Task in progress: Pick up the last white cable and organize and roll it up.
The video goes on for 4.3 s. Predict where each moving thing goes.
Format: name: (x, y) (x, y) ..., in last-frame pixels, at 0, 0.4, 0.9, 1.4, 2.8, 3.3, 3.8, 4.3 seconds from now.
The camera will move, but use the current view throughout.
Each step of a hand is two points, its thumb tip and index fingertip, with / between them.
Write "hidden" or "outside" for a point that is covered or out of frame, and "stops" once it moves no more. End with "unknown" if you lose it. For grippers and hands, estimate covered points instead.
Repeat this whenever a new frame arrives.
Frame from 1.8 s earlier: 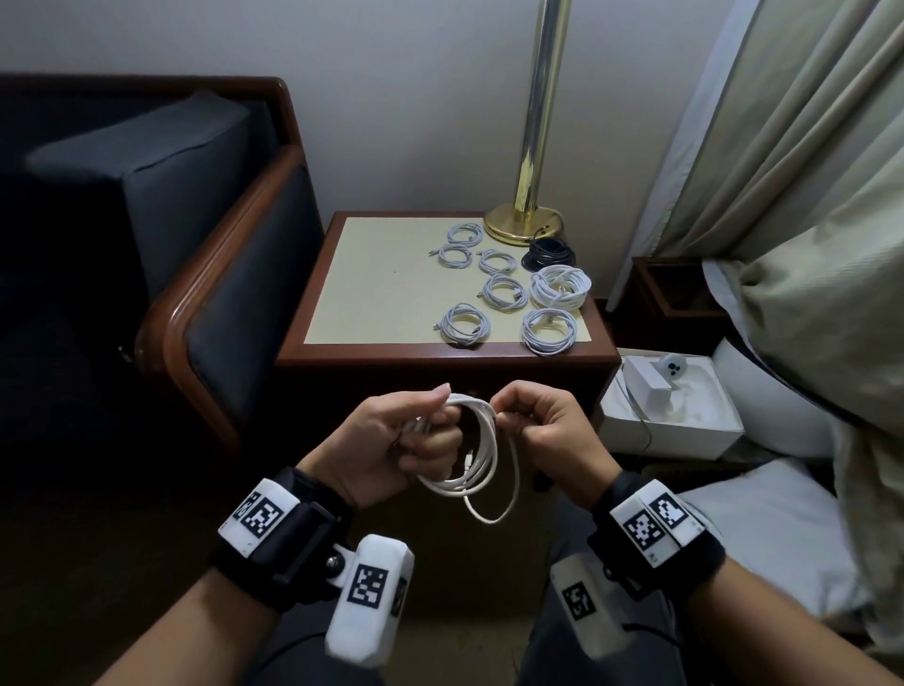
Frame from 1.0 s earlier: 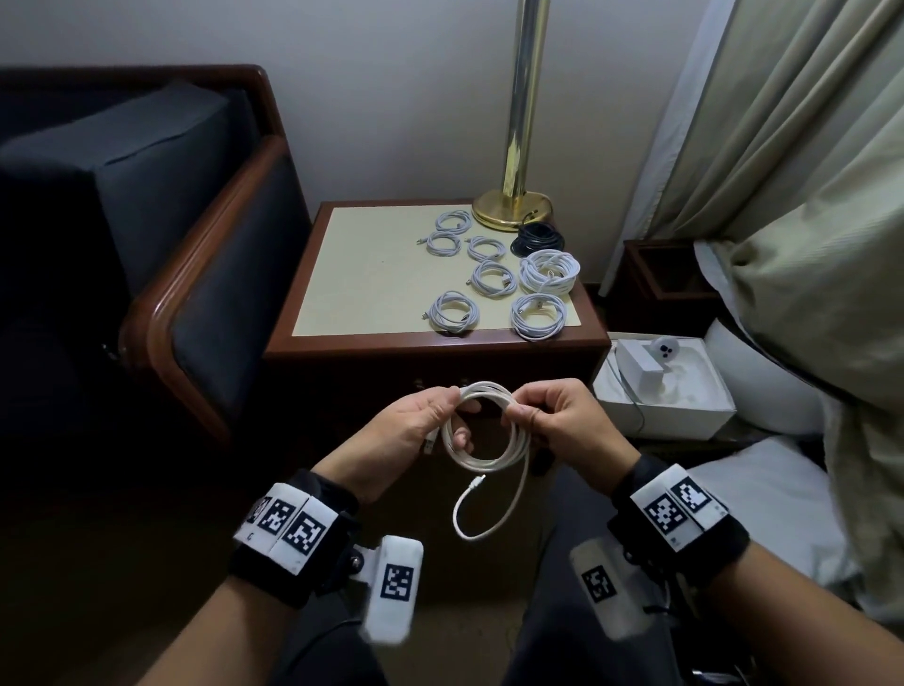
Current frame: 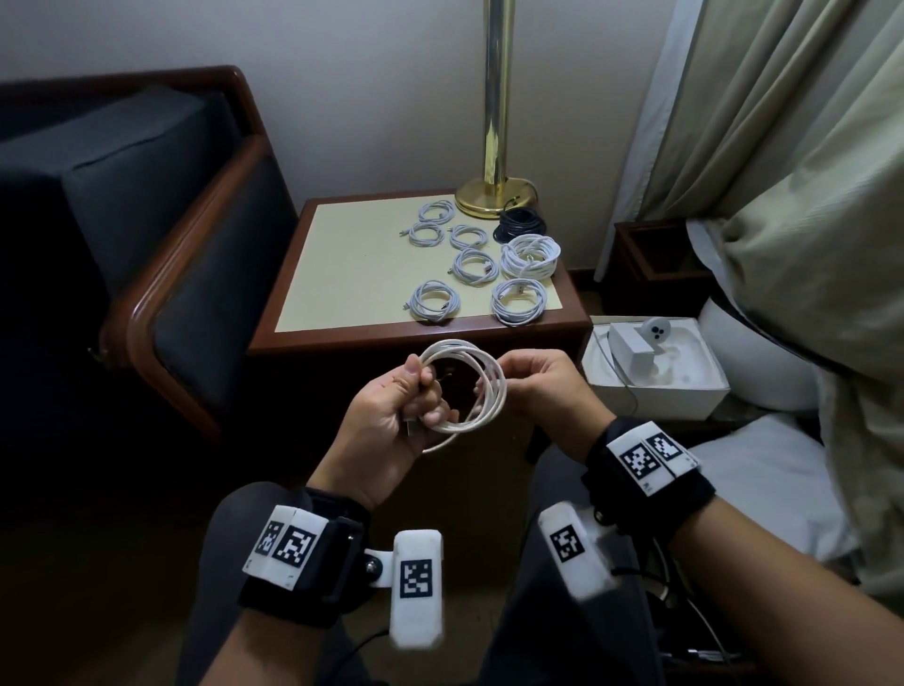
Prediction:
white USB cable: (462, 388) (450, 387) (444, 395) (416, 392) (457, 385) (452, 396) (435, 416) (463, 448)
left hand: (413, 356)/(429, 383) (409, 363)/(428, 393) (405, 372)/(423, 398) (370, 368)/(390, 394) (429, 392)/(457, 402) (419, 379)/(446, 397) (414, 386)/(436, 408) (446, 399)/(457, 437)
right hand: (482, 388)/(478, 387) (472, 388)/(467, 391) (451, 393)/(451, 389) (496, 390)/(497, 406) (463, 381)/(456, 383) (462, 411)/(467, 387) (454, 404)/(460, 419) (475, 383)/(486, 387)

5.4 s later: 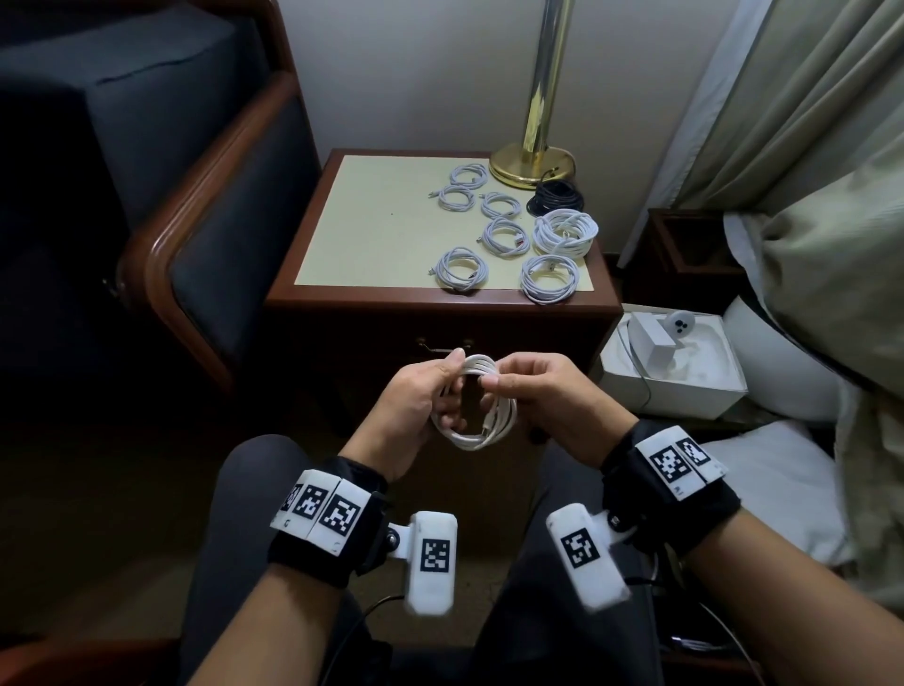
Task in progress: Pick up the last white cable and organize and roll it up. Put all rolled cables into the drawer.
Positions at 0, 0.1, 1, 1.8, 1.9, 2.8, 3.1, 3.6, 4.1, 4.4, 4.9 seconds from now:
white USB cable: (475, 403) (475, 405) (453, 360) (456, 227) (453, 218) (441, 231) stops
wooden drawer: (444, 337) (444, 337) (444, 337) (444, 337) (444, 337) (444, 337) (442, 338) (441, 343) (442, 396) (441, 409) (442, 443)
left hand: (462, 350)/(462, 390) (466, 350)/(463, 393) (450, 310)/(444, 346) (365, 261)/(349, 244) (366, 260)/(345, 244) (358, 267)/(342, 250) (357, 266)/(342, 249) (356, 266)/(342, 248) (357, 265)/(342, 248) (361, 265)/(344, 249) (364, 275)/(347, 255)
right hand: (481, 381)/(481, 387) (482, 385)/(481, 385) (463, 349)/(463, 344) (472, 224)/(478, 217) (467, 218)/(473, 211) (413, 303)/(413, 312) (424, 370)/(436, 356) (417, 382)/(431, 357) (407, 450)/(422, 420) (411, 465)/(425, 438) (407, 502)/(423, 491)

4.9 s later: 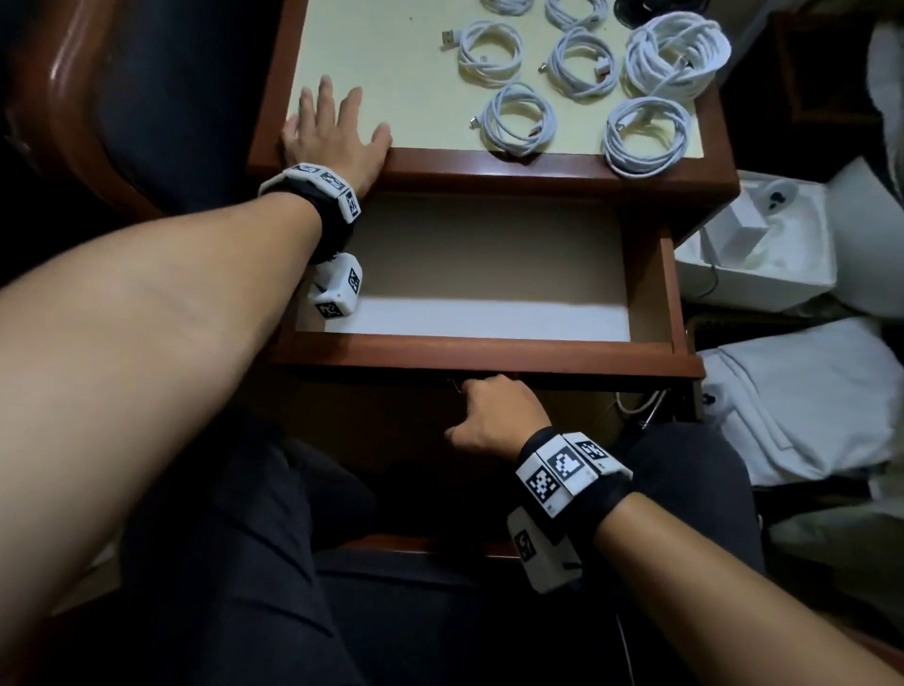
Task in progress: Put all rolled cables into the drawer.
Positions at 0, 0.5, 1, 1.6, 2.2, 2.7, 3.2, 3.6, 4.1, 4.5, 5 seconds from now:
white USB cable: (489, 51) (489, 51) (489, 51) (489, 51) (489, 51) (489, 51) (484, 46) (480, 110) (476, 249) (495, 267) (500, 267)
coiled white cable: (516, 120) (516, 120) (516, 120) (506, 113) (475, 192) (477, 285) stops
wooden drawer: (487, 361) (484, 390) (481, 391) (471, 381) stops
left hand: (379, 127)/(352, 92) (389, 188)/(358, 135) (393, 157)/(362, 118) (406, 102)/(365, 59) (400, 108)/(364, 68) stops
right hand: (449, 428)/(464, 412) (458, 461)/(469, 447) (453, 415)/(467, 418) (498, 146)/(512, 100) (456, 219)/(462, 150) (463, 303)/(461, 255) (465, 103)/(476, 44) (471, 119)/(480, 122) (488, 272)/(492, 278) (476, 270)/(491, 270) (527, 105)/(549, 82)

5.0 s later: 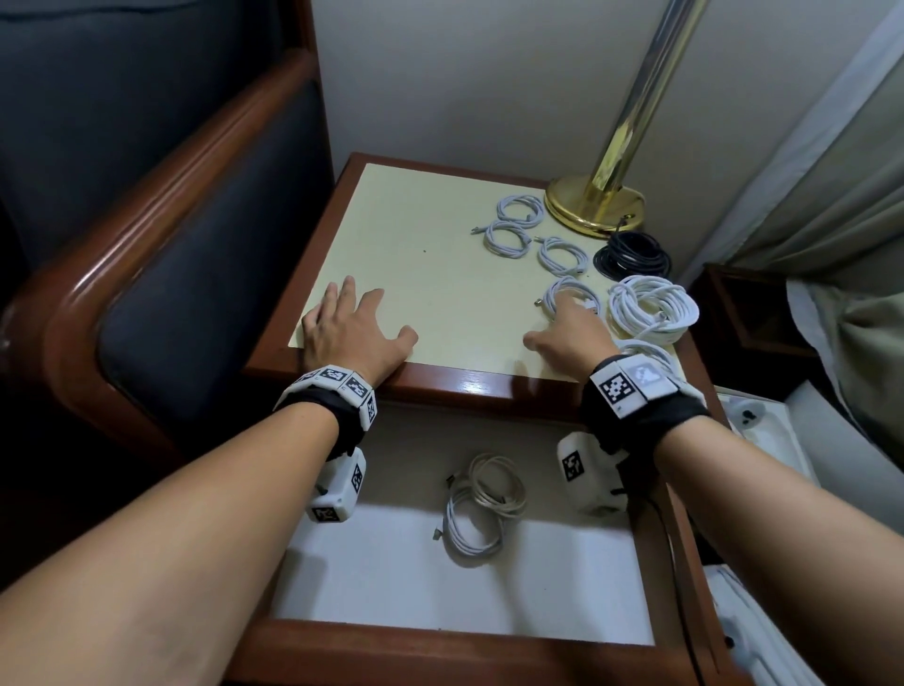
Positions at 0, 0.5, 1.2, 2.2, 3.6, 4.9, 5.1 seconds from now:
coiled white cable: (571, 300) (525, 348) (436, 506) (439, 534) stops
wide coiled white cable: (647, 358) (647, 358) (647, 358) (634, 362) (516, 566) stops
small coiled white cable: (562, 256) (562, 256) (562, 256) (562, 256) (562, 256) (466, 408) (443, 503)
right hand: (529, 338)/(548, 319) (516, 371)/(524, 368) (437, 535)/(434, 521) (590, 360)/(663, 358) (495, 466)/(494, 433) (482, 438)/(484, 441) (479, 527)/(486, 526)

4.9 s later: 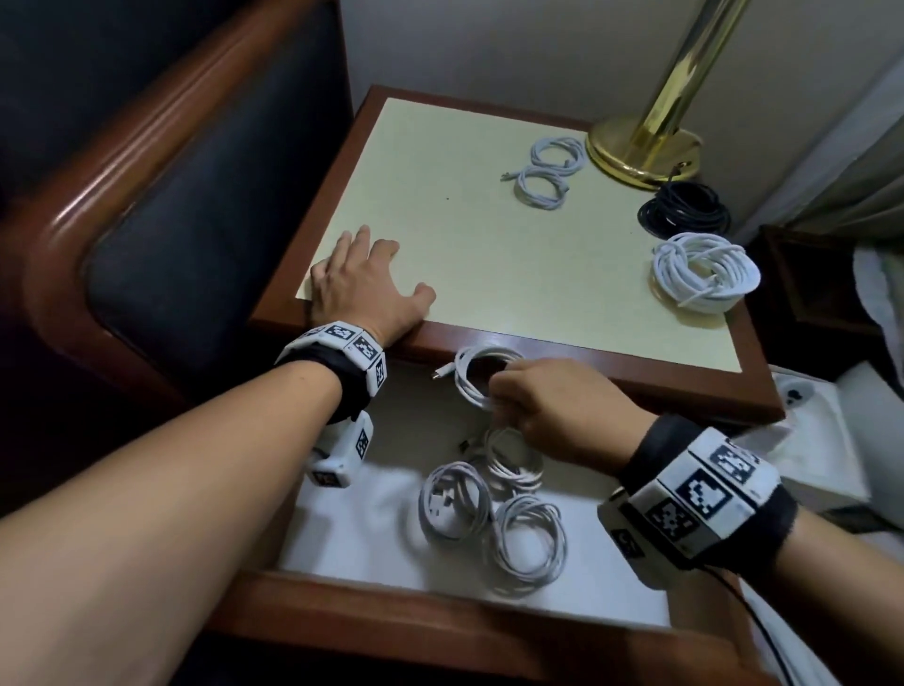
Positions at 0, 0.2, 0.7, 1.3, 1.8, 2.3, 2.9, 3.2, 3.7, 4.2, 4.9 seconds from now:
small coiled white cable: (486, 375) (457, 473) (466, 538) stops
small coiled white cable: (541, 187) (541, 187) (541, 187) (541, 187) (541, 216) (501, 370) (503, 486) stops
small coiled white cable: (557, 156) (557, 156) (557, 156) (557, 156) (557, 156) (557, 156) (557, 156) (557, 156) (554, 153) (549, 168) (495, 318)
right hand: (503, 409)/(505, 413) (495, 503)/(502, 502) (490, 537)/(481, 541) (527, 213)/(537, 206) (538, 234)/(536, 225) (511, 406)/(523, 399) (509, 485)/(502, 486) (513, 294)/(516, 305) (536, 185)/(554, 164) (536, 198)/(548, 181) (497, 341)/(511, 339)

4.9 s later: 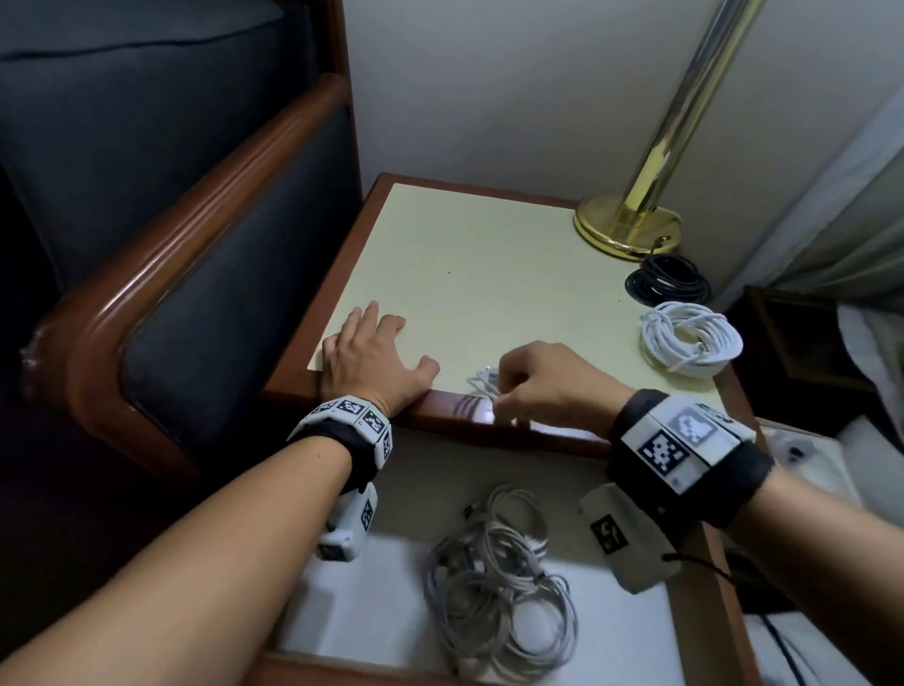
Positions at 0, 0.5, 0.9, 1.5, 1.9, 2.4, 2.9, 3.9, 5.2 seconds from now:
small coiled white cable: (494, 385) (443, 507) (443, 550) (451, 544) stops
thick white cable coil: (689, 338) (689, 338) (689, 338) (680, 333) (677, 332) (681, 344) (631, 518) (589, 543) (589, 543)
coiled black cable: (667, 281) (667, 281) (667, 281) (667, 281) (667, 281) (667, 281) (667, 281) (667, 281) (659, 333)
right hand: (496, 409)/(509, 407) (457, 538)/(462, 531) (467, 551)/(471, 540) (668, 316)/(738, 311) (629, 338)/(717, 320) (639, 350)/(716, 330) (612, 566)/(623, 493) (630, 351)/(649, 362) (630, 332)/(675, 305)

